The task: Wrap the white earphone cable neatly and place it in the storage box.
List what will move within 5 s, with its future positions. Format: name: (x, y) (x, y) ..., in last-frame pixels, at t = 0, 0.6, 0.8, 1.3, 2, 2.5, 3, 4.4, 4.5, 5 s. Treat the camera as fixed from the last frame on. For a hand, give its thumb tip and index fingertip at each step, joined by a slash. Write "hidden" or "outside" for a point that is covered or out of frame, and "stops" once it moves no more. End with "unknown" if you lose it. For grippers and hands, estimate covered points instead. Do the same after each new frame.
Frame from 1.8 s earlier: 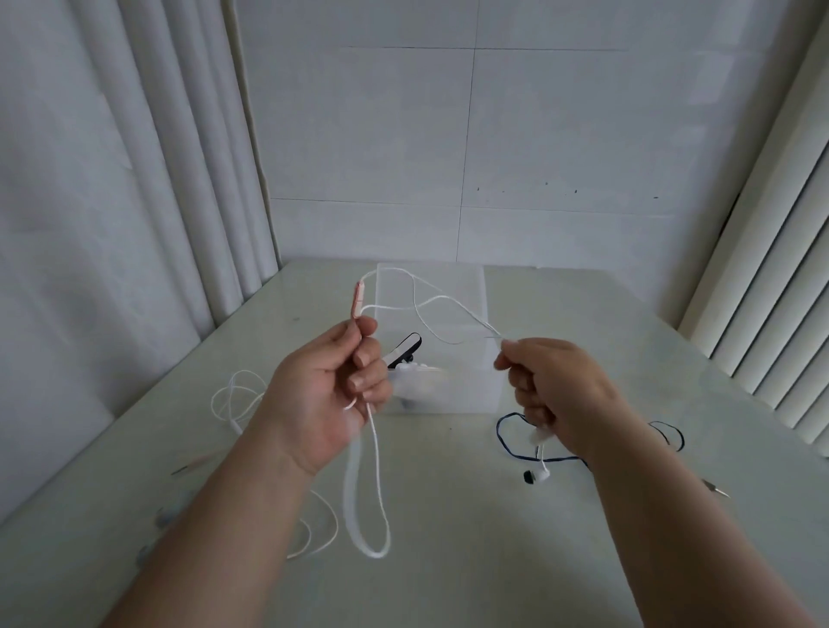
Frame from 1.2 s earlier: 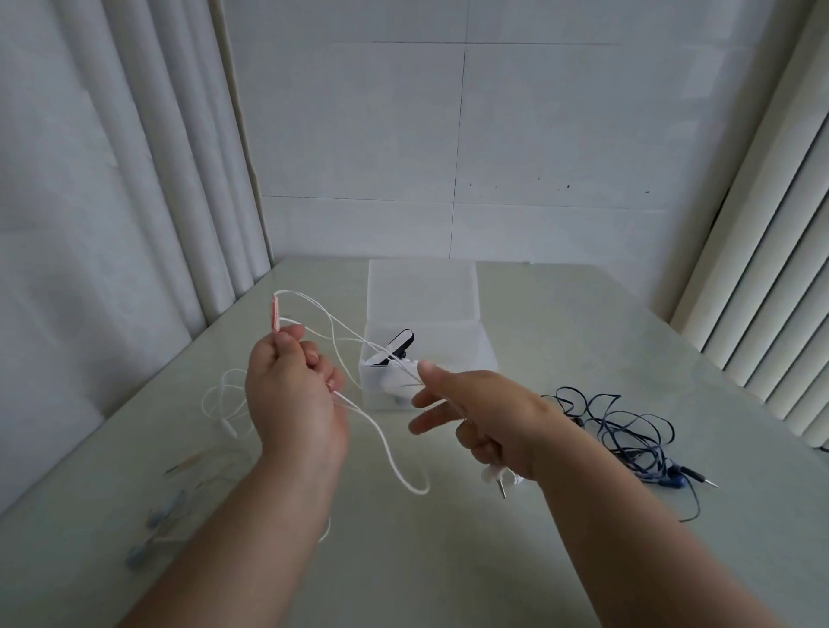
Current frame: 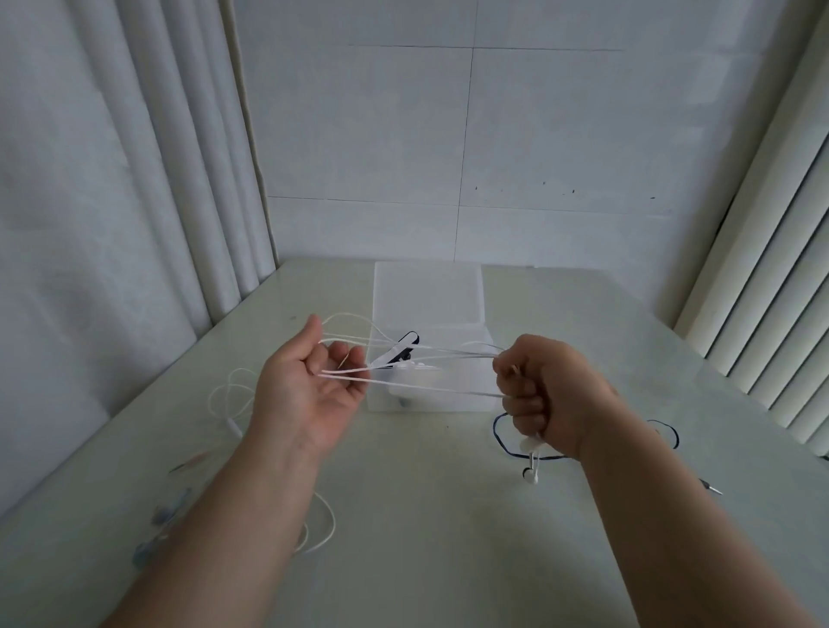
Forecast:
white earphones with pink plug: (414, 365) (384, 362) (381, 366) (391, 360) (413, 398) (442, 413) (447, 410) (418, 348) (416, 363) (418, 358)
left hand: (323, 314)/(317, 355) (290, 300)/(285, 291) (258, 315)/(289, 317) (290, 308)/(288, 291) (359, 335)/(365, 353) (414, 361)/(410, 393) (426, 368)/(429, 397) (383, 335)/(397, 335) (382, 342)/(396, 342) (378, 345)/(398, 348)
right hand: (497, 368)/(514, 371) (466, 368)/(461, 398) (472, 385)/(474, 403) (471, 352)/(485, 393) (482, 335)/(471, 368) (449, 357)/(445, 345) (456, 367)/(455, 374) (449, 314)/(448, 327) (436, 333)/(441, 340) (441, 328)/(443, 330)

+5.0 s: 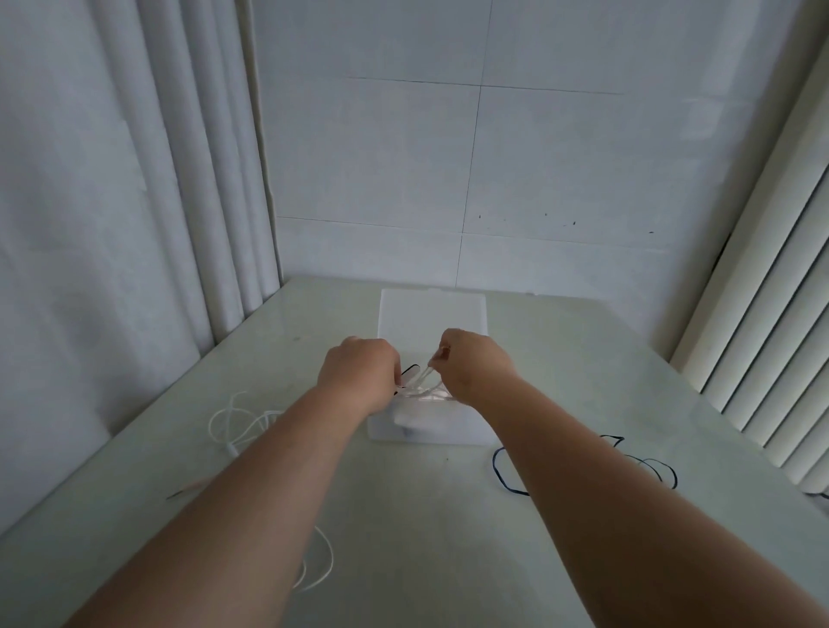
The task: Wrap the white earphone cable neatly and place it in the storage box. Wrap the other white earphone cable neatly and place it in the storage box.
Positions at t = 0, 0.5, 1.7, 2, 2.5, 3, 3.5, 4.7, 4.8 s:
white earphones with blue and pink earbuds: (315, 557) (315, 557) (315, 557) (315, 557) (237, 557) (414, 428) (442, 401) (391, 478) (374, 472)
left hand: (380, 372)/(400, 376) (383, 376)/(402, 379) (359, 412)/(380, 408) (284, 453)/(303, 456) (262, 489)/(259, 485) (369, 359)/(374, 373) (337, 361)/(342, 371) (363, 369)/(351, 357) (358, 368)/(347, 354)
right hand: (444, 357)/(446, 360) (462, 381)/(453, 375) (462, 394)/(449, 400) (370, 450)/(365, 461) (315, 509)/(314, 512) (475, 388)/(487, 404) (559, 366)/(568, 390) (423, 448)/(424, 450) (382, 482)/(406, 472)

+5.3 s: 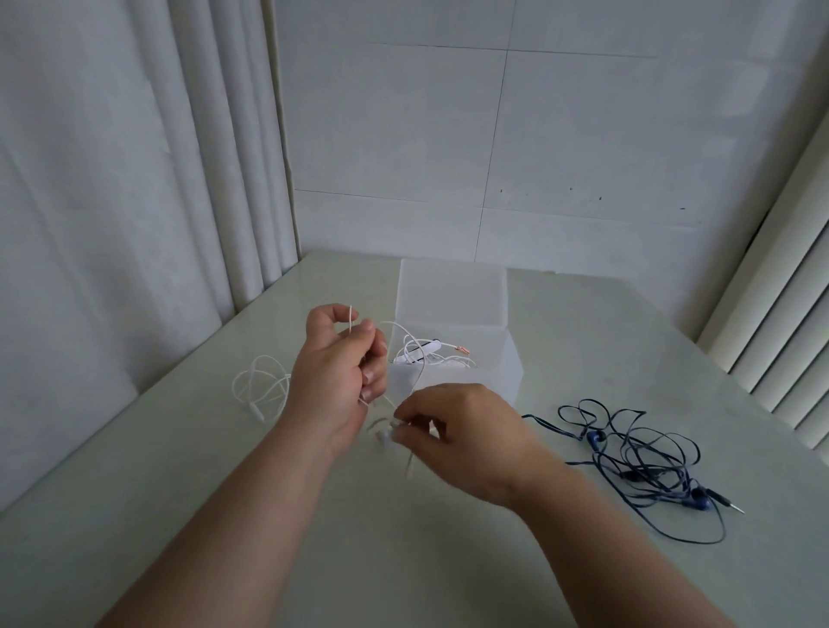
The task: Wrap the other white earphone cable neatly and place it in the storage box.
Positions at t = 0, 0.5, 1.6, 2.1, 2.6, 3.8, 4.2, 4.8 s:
white earphones with blue and pink earbuds: (392, 417) (458, 414) (478, 421) (489, 418) (456, 435) (449, 391) (444, 394) (443, 423)
left hand: (370, 329)/(359, 318) (380, 348)/(372, 342) (370, 353)/(384, 354) (454, 439)/(451, 416) (441, 393)/(454, 389) (381, 324)/(405, 334) (370, 330)/(402, 337) (359, 344)/(379, 360)
right hand: (391, 427)/(397, 431) (543, 314)/(546, 325) (592, 310)/(585, 323) (596, 300)/(578, 314) (593, 299)/(567, 306) (531, 379)/(517, 383) (521, 364)/(534, 383) (595, 304)/(586, 316)

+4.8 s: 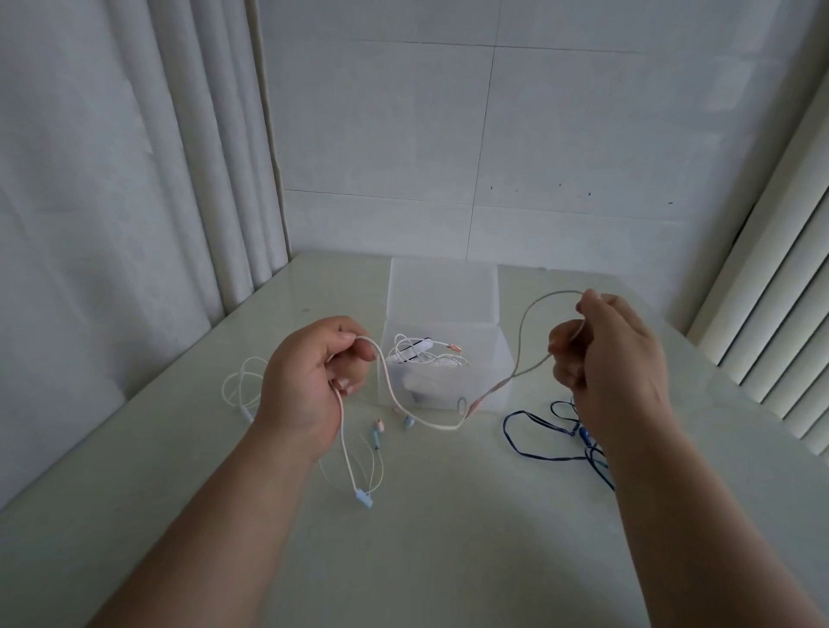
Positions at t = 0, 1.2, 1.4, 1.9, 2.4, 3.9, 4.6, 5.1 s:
white earphones with blue and pink earbuds: (434, 422) (433, 418) (434, 416) (437, 419) (433, 417) (443, 368) (439, 371) (428, 390)
left hand: (348, 344)/(368, 359) (363, 339)/(353, 366) (363, 340)/(353, 364) (369, 342)/(356, 366) (368, 341)/(352, 362) (407, 354)/(412, 373) (412, 367)/(422, 359) (398, 345)/(399, 343)
right hand: (584, 299)/(575, 312) (622, 302)/(611, 304) (611, 297)/(611, 312) (568, 310)/(562, 286) (583, 291)/(572, 301) (487, 342)/(495, 365) (485, 363)/(466, 378) (451, 387)/(439, 393)

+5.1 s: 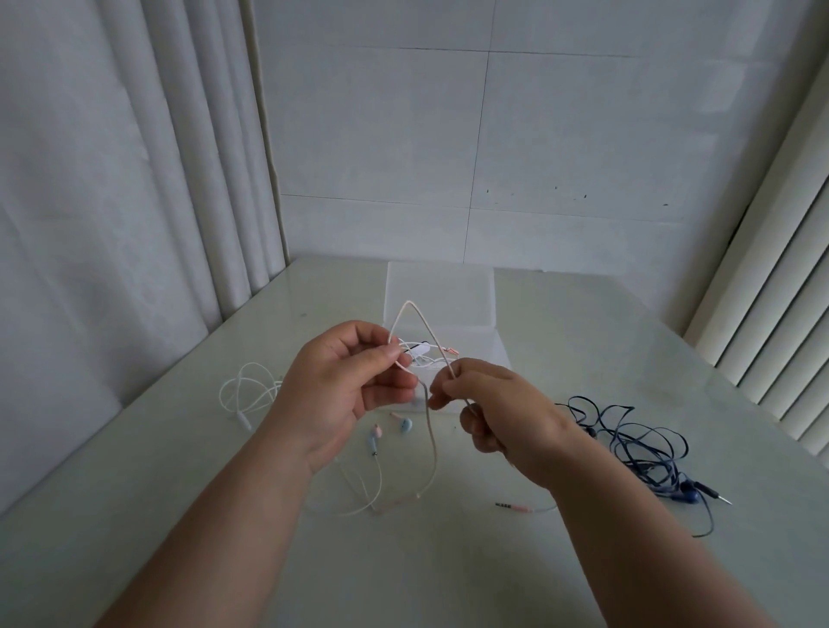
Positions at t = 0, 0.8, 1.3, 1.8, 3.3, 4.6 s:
white earphones with blue and pink earbuds: (425, 395) (445, 385) (455, 408) (459, 403) (437, 370) (437, 371)
left hand: (394, 350)/(395, 347) (263, 320)/(264, 324) (304, 350)/(290, 302) (389, 336)/(398, 364) (282, 296)/(310, 314) (265, 300)/(294, 324)
right hand: (448, 391)/(435, 397) (490, 384)/(506, 412) (479, 373)/(471, 393) (476, 376)/(478, 401) (511, 423)/(484, 407) (516, 395)/(505, 406)

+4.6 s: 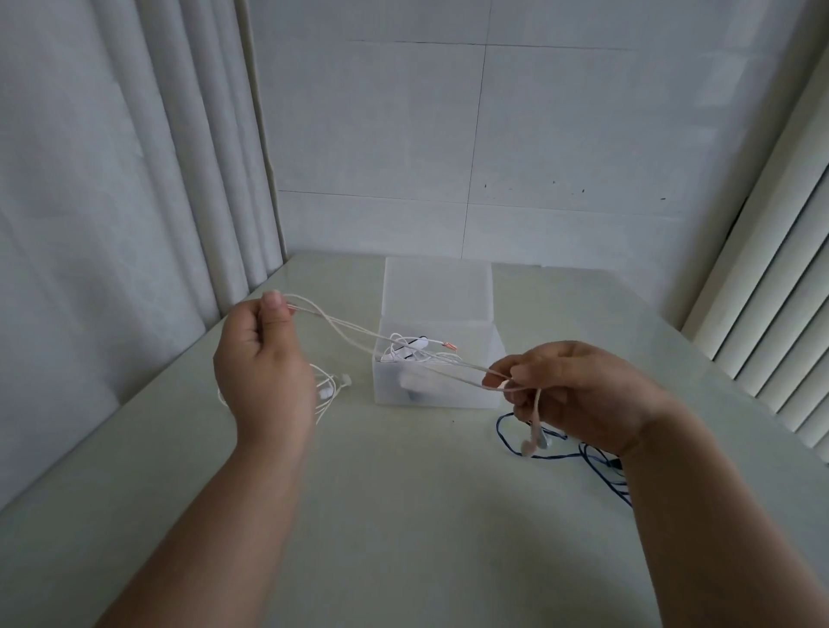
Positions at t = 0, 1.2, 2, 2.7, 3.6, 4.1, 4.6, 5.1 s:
white earphones with blue and pink earbuds: (434, 365) (431, 334) (460, 360) (463, 333) (434, 369) (428, 370) (411, 371) (413, 372)
left hand: (262, 295)/(292, 319) (281, 293)/(309, 335) (478, 404)/(451, 336) (405, 344)/(417, 365) (418, 344)/(421, 346) (412, 335)/(411, 335) (325, 317)/(327, 322) (315, 311)/(330, 316)
right hand: (513, 388)/(502, 399) (540, 332)/(531, 354) (475, 332)/(475, 363) (531, 315)/(526, 347) (482, 372)/(478, 396) (418, 430)/(405, 406) (453, 435)/(467, 430) (482, 432)/(478, 432)

